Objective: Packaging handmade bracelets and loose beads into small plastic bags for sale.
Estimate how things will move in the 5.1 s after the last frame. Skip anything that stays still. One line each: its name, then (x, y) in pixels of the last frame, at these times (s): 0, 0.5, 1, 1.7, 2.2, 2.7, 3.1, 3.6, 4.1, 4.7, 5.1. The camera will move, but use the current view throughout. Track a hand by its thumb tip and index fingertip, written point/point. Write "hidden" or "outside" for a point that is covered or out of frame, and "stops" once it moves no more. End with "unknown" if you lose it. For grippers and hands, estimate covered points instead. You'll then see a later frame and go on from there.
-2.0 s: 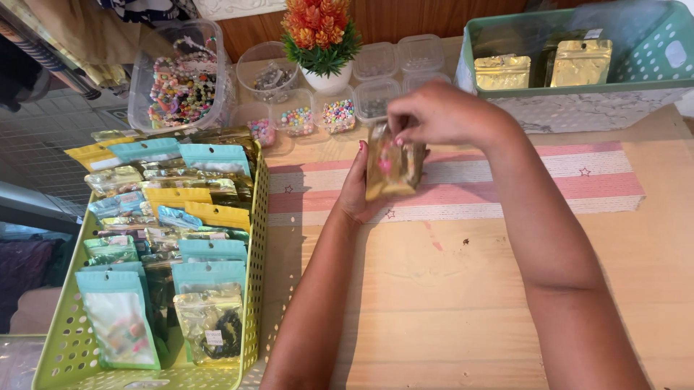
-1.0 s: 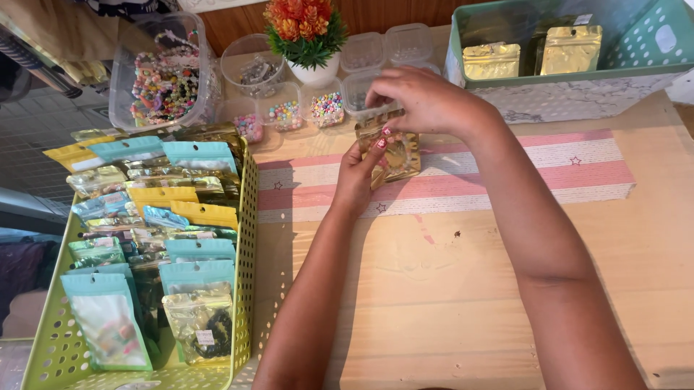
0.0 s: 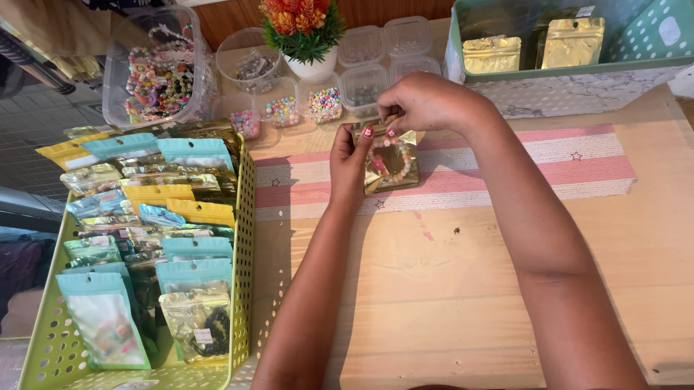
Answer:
gold pouch with pink bead bracelet: (389, 158) (384, 158) (385, 159) (400, 107) (190, 282) (183, 353) (208, 365) (196, 356) (172, 336) stops
gold zip pouch with clear front: (491, 56) (491, 56) (491, 56) (491, 56) (491, 56) (491, 56) (491, 56) (491, 56) (491, 56) (494, 50) (492, 33)
left hand: (367, 128)/(367, 127) (371, 132)/(371, 126) (369, 129)/(370, 123) (345, 118)/(367, 113) (376, 118)/(383, 117) (394, 114)/(403, 112) (394, 116)/(402, 117) (390, 118)/(395, 113) (354, 127)/(359, 122) stops

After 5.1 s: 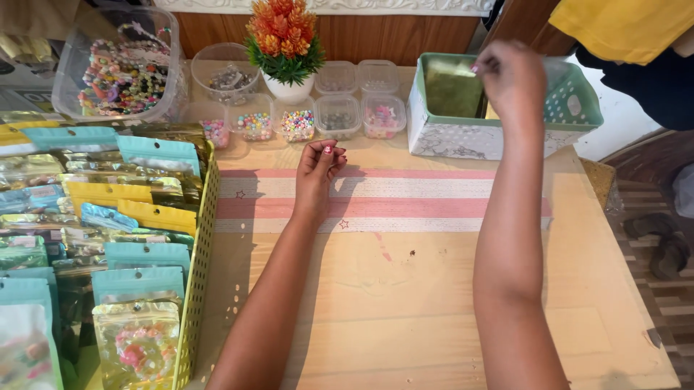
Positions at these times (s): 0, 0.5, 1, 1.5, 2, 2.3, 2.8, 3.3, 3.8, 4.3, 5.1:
gold zip pouch with clear front: (453, 89) (354, 174) (352, 184) (353, 185) (343, 188) (354, 200) (312, 152) (319, 138) (333, 132) (329, 143) (328, 150)
left hand: (328, 149)/(333, 145) (336, 154)/(330, 141) (355, 166)/(340, 138) (327, 152)/(354, 149) (322, 156)/(367, 159) (325, 170)/(368, 164) (307, 148)/(305, 127) (289, 137)/(295, 114) (151, 49)/(142, 41) (135, 94)/(125, 81) (149, 96)/(138, 88)
right hand: (474, 76)/(480, 71) (370, 143)/(370, 137) (357, 162)/(349, 149) (353, 157)/(355, 150) (340, 162)/(348, 162) (337, 160)/(335, 153) (319, 179)/(313, 101) (324, 157)/(321, 117) (335, 153)/(331, 107) (333, 170)/(317, 118) (338, 172)/(316, 125)

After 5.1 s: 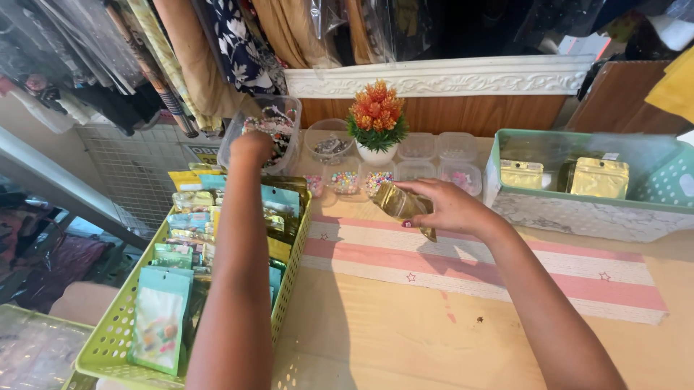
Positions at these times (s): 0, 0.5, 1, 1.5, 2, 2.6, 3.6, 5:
gold zip pouch with clear front: (403, 205) (401, 202) (402, 194) (407, 192) (412, 183) (405, 183) (410, 202) (408, 185)
bead bracelet with red charm: hidden (251, 113) (341, 128) (387, 180) (394, 184) (401, 188) (405, 207) (405, 188)
left hand: (272, 152)/(266, 146) (251, 104)/(242, 107) (334, 103)/(338, 114) (384, 156)/(379, 158) (402, 170)/(402, 147) (396, 186)/(395, 177) (401, 217)/(396, 166) (393, 189)/(385, 165)
right hand: (412, 225)/(396, 182) (409, 223)/(390, 181) (404, 220)/(396, 174) (400, 212)/(396, 169) (402, 192)/(411, 155) (409, 178)/(411, 156) (425, 198)/(423, 181) (436, 183)/(428, 178)

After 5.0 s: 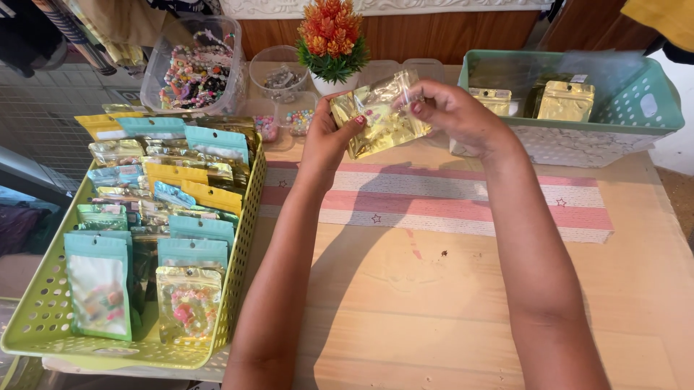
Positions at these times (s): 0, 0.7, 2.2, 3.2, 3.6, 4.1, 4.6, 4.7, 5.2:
gold zip pouch with clear front: (380, 115) (392, 130) (386, 127) (383, 113) (384, 110) (378, 101) (385, 141) (384, 147) (383, 148)
bead bracelet with red charm: (376, 119) (387, 129) (385, 130) (387, 117) (390, 111) (379, 109) (387, 148) (384, 153) (382, 159)
left hand: (363, 120)/(354, 94) (375, 131)/(366, 97) (365, 119)/(373, 115) (380, 128)/(374, 112) (375, 121)/(370, 103) (367, 119)/(365, 101) (386, 153)/(387, 127) (387, 154)/(388, 128) (383, 138)/(385, 125)
right hand: (410, 111)/(401, 107) (409, 140)/(392, 126) (408, 135)/(397, 127) (400, 127)/(392, 116) (405, 114)/(400, 97) (407, 117)/(400, 103) (414, 134)/(407, 123) (411, 145)/(401, 132) (393, 142)/(394, 128)

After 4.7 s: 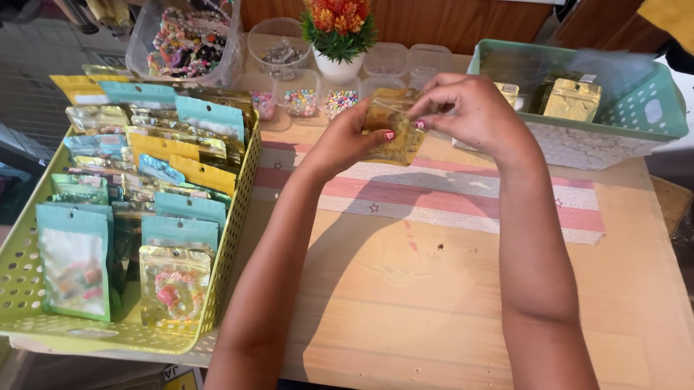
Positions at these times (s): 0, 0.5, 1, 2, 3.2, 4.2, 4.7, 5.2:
gold zip pouch with clear front: (391, 128) (390, 129) (393, 126) (394, 137) (163, 218) (159, 278) (159, 290) (158, 286)
bead bracelet with red charm: (391, 134) (388, 141) (389, 136) (391, 145) (166, 228) hidden hidden hidden
left hand: (393, 136)/(395, 108) (391, 119)/(393, 105) (383, 104)/(380, 105) (392, 124)/(381, 112) (131, 299)/(146, 280) (151, 293)/(134, 281) (157, 289)/(141, 279) (164, 295)/(141, 282)
right hand: (421, 127)/(412, 113) (401, 123)/(404, 107) (404, 110)/(404, 79) (409, 116)/(408, 95) (193, 206)/(163, 194) (168, 281)/(125, 250) (186, 291)/(132, 262) (183, 269)/(151, 243)

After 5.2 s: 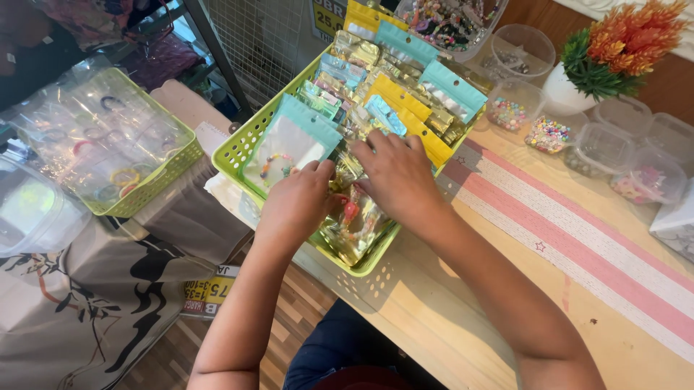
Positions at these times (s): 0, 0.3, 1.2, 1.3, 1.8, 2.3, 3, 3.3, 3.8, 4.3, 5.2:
gold zip pouch with clear front: (340, 186) (340, 184) (331, 149) stops
empty gold zip pouch: outside outside outside outside outside outside (671, 209) (608, 212) (616, 215) (627, 239) (603, 233)
left hand: (336, 196)/(327, 176) (337, 186)/(324, 172) (561, 245)/(547, 230) (605, 262)/(600, 244) (602, 274)/(613, 258) (609, 277)/(623, 259) (594, 183)/(600, 183) (609, 207)/(596, 184) (607, 206)/(603, 191) (621, 209)/(629, 213) (610, 184)/(631, 211)
right hand: (360, 185)/(356, 150) (378, 214)/(372, 202) outside outside outside outside outside (641, 207)/(642, 182) (635, 203)/(645, 180) (647, 211)/(653, 200) (633, 216)/(640, 183)

